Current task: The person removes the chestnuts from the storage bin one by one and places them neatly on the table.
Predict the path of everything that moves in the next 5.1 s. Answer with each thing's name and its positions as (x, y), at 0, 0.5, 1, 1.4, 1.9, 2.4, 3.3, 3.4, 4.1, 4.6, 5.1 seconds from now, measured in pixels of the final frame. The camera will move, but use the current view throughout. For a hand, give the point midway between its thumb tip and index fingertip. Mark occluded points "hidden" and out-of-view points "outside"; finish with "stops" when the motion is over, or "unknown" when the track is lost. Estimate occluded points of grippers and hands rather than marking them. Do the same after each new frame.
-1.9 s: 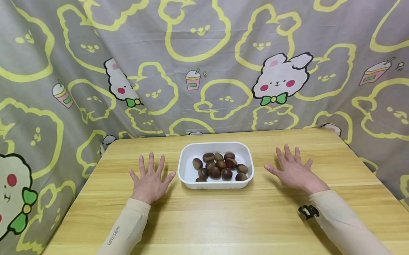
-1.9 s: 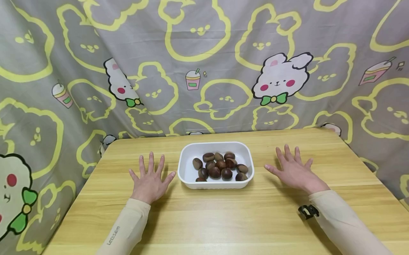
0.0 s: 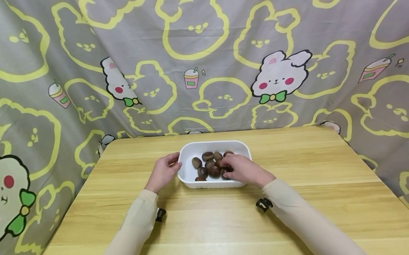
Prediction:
dark brown chestnut: (225, 174) (225, 174) (228, 159) (255, 141) (264, 149) (265, 152) (264, 154) (265, 155) (265, 160) stops
right hand: (222, 173) (223, 176) (228, 159) (255, 141) (265, 147) (266, 151) (265, 153) (265, 153) (262, 141) (240, 150) (228, 159)

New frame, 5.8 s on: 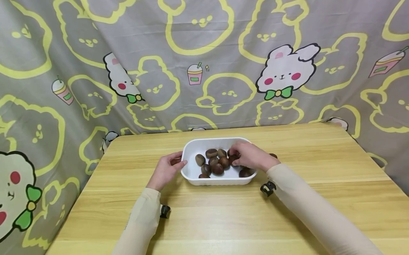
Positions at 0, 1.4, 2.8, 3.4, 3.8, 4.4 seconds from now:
oval brown chestnut: (234, 160) (230, 160) (257, 145) (283, 148) (289, 155) (292, 157)
right hand: (232, 161) (230, 162) (257, 146) (284, 148) (290, 156) (292, 158)

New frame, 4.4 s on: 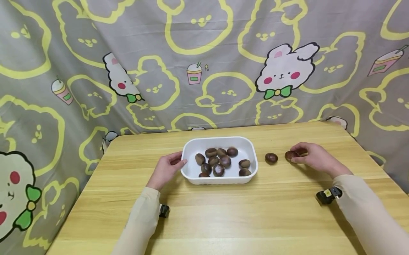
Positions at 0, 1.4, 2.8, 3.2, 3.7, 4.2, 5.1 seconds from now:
round reddish-brown chestnut: (225, 161) (225, 161) (225, 164) (224, 165) (225, 163) (226, 161) (257, 140)
right hand: (292, 156) (245, 145) (222, 165) (222, 167) (221, 164) (223, 162) (256, 140)

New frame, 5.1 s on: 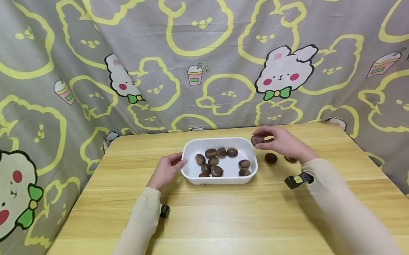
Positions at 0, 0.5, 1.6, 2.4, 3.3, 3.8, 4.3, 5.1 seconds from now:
round reddish-brown chestnut: (257, 140) (290, 142) (311, 155) (306, 154) stops
right hand: (255, 141) (288, 141) (309, 153) (313, 153) (304, 143) (264, 144) (234, 156) (216, 170)

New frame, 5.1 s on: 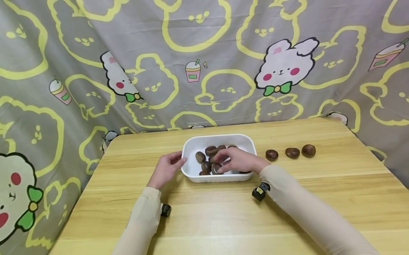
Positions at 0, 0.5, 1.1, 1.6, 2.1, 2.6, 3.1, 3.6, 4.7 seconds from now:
large dark brown chestnut: (217, 169) (216, 170) (217, 170) (218, 166) (229, 153) (247, 145) (267, 141) (292, 138) (328, 148)
right hand: (216, 168) (216, 170) (218, 172) (216, 168) (226, 153) (246, 143) (266, 138) (292, 135) (331, 147)

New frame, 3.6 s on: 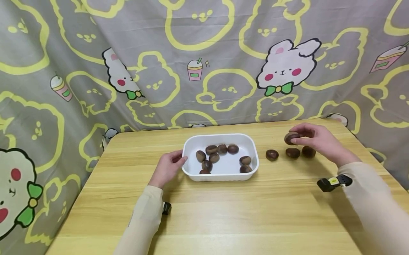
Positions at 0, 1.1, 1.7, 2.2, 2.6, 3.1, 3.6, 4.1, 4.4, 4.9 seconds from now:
large dark brown chestnut: (293, 138) (328, 149) (330, 152) stops
right hand: (293, 135) (331, 148) (332, 150) (334, 149) (336, 147) (339, 137) (306, 129) (257, 143) (241, 150) (229, 156)

